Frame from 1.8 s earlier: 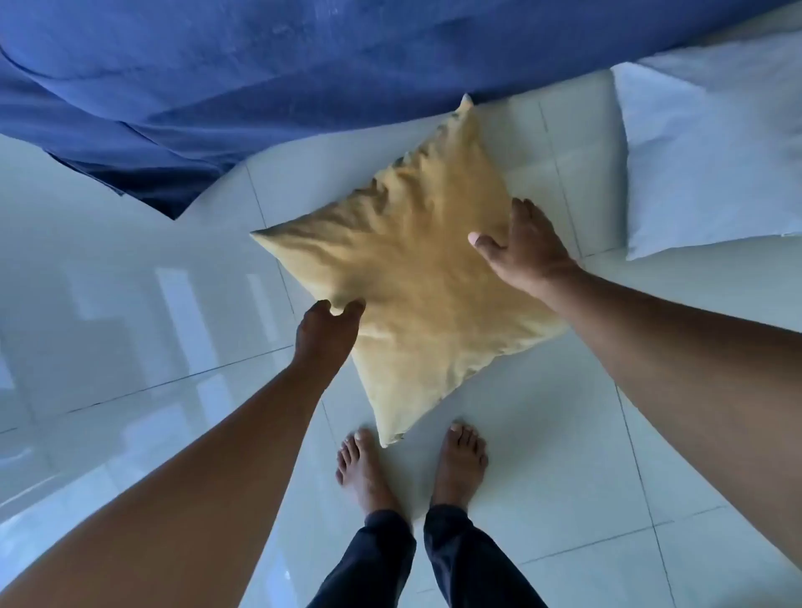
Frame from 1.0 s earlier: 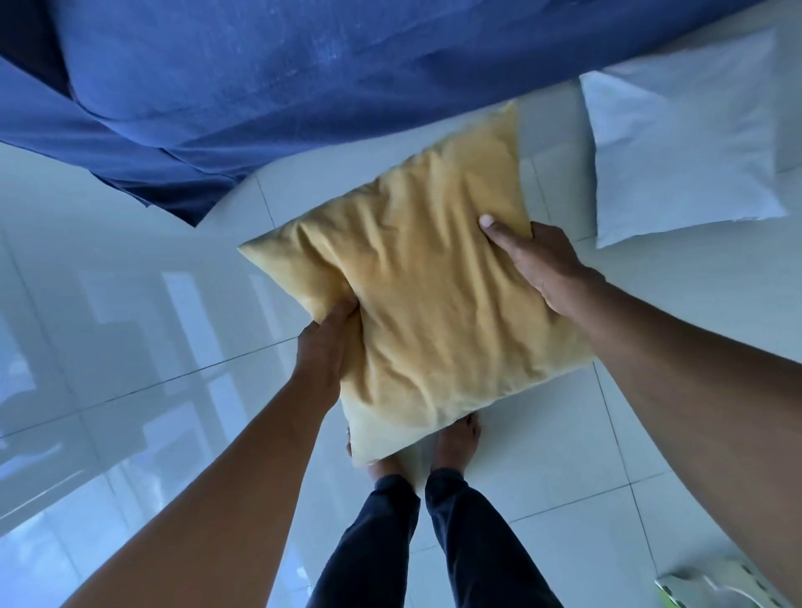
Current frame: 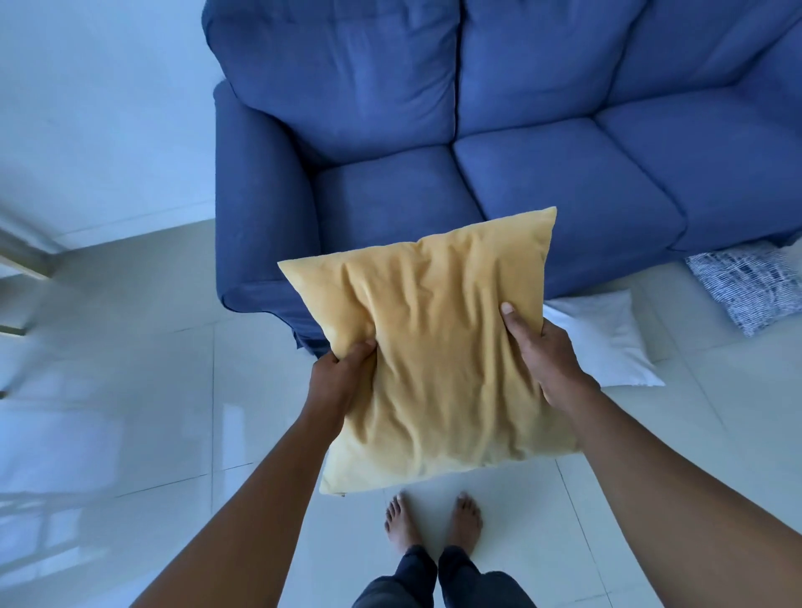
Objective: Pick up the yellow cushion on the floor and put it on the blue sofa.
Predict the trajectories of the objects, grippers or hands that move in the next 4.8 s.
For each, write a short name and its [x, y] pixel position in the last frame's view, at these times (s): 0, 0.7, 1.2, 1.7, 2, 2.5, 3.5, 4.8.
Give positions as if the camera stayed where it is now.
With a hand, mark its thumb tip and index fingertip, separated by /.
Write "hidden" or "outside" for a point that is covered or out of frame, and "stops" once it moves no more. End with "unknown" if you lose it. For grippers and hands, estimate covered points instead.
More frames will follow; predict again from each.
yellow cushion: [439, 357] [423, 257] [396, 178] [389, 142] [385, 139] [378, 140] [380, 162] [372, 166]
left hand: [372, 341]/[367, 350] [352, 231]/[348, 238] [325, 138]/[318, 142] [336, 90]/[324, 90] [343, 87]/[330, 86] [335, 104]/[324, 95] [310, 102]/[308, 103] [346, 63]/[349, 71]
right hand: [504, 303]/[502, 320] [482, 180]/[484, 193] [432, 107]/[446, 110] [426, 67]/[434, 62] [423, 67]/[428, 66] [407, 86]/[411, 76] [412, 75]/[417, 70] [444, 50]/[457, 62]

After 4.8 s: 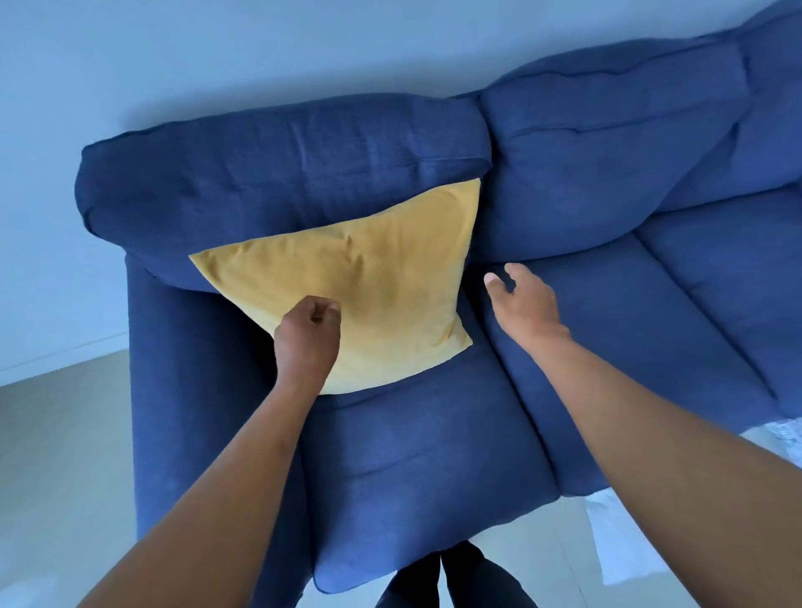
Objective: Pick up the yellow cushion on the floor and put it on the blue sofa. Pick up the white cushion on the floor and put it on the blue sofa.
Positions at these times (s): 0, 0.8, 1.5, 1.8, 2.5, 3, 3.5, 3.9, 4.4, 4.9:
white cushion: [623, 539] [623, 539] [623, 539] [623, 539] [623, 539] [626, 499] [708, 546] outside outside [776, 370]
left hand: [330, 305]/[335, 307] [787, 487]/[760, 420] outside outside [687, 487]/[681, 459] [665, 474]/[639, 460] [755, 509]/[750, 503] outside outside outside
right hand: [493, 274]/[507, 273] outside outside outside [715, 540]/[738, 553] [700, 534]/[686, 551] outside outside outside outside

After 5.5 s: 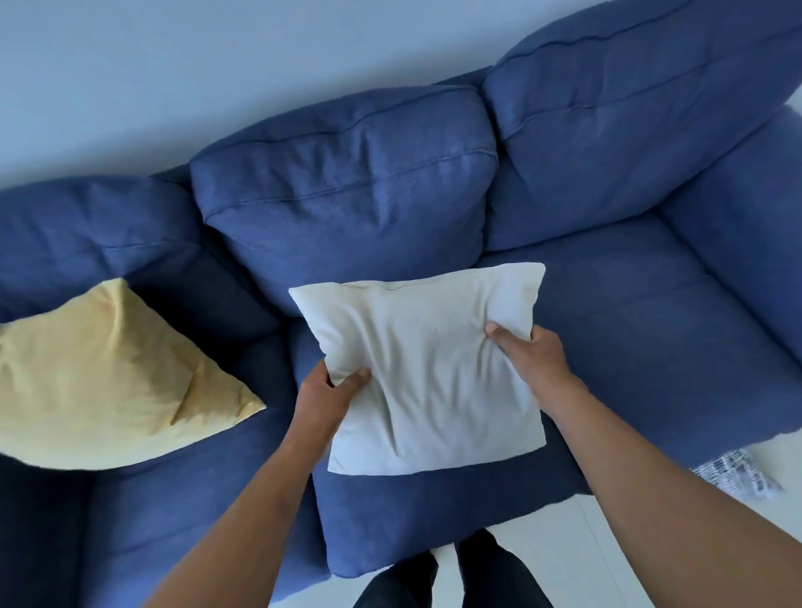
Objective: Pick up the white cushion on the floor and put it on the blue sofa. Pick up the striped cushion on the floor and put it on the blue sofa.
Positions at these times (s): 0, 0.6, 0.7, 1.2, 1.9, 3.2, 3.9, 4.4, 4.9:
white cushion: [429, 370] [393, 298] [390, 301] [389, 302] [402, 302] stops
left hand: [366, 368]/[358, 356] [343, 317]/[326, 304] [341, 312]/[324, 303] [336, 305]/[320, 308] [393, 323]/[361, 303] outside outside outside [744, 455]/[723, 438]
right hand: [488, 321]/[491, 327] [444, 274]/[448, 268] [434, 274]/[441, 267] [431, 265]/[446, 265] [494, 303]/[517, 288] outside outside outside [775, 498]/[794, 507]

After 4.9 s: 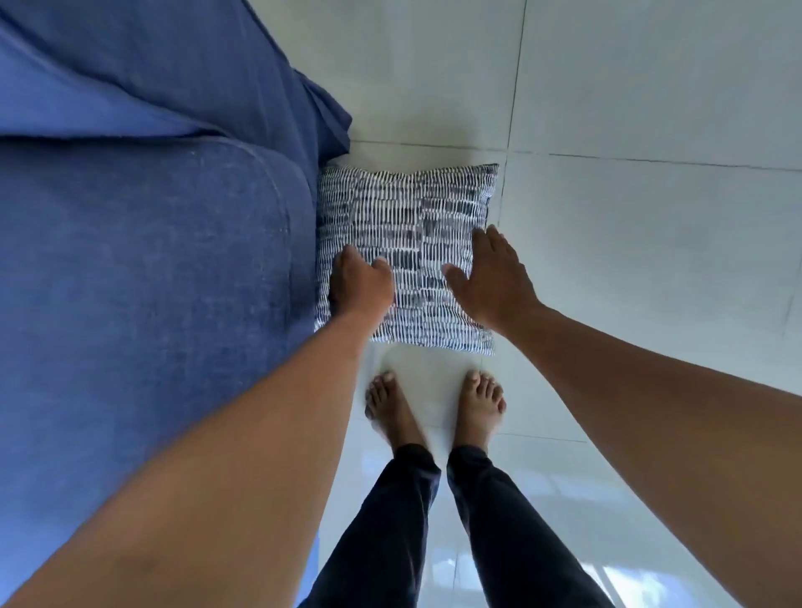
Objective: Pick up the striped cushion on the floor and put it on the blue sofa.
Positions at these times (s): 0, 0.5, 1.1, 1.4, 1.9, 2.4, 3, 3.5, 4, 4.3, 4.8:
black and white striped cushion: [407, 255] [408, 254] [480, 278] [558, 332] hidden hidden hidden hidden hidden hidden outside
left hand: [374, 258]/[351, 254] [348, 234]/[324, 251] [399, 242]/[402, 263] [393, 239]/[375, 259] unknown
right hand: [449, 264]/[482, 227] [443, 224]/[475, 236] [555, 225]/[551, 235] outside/[733, 244] unknown

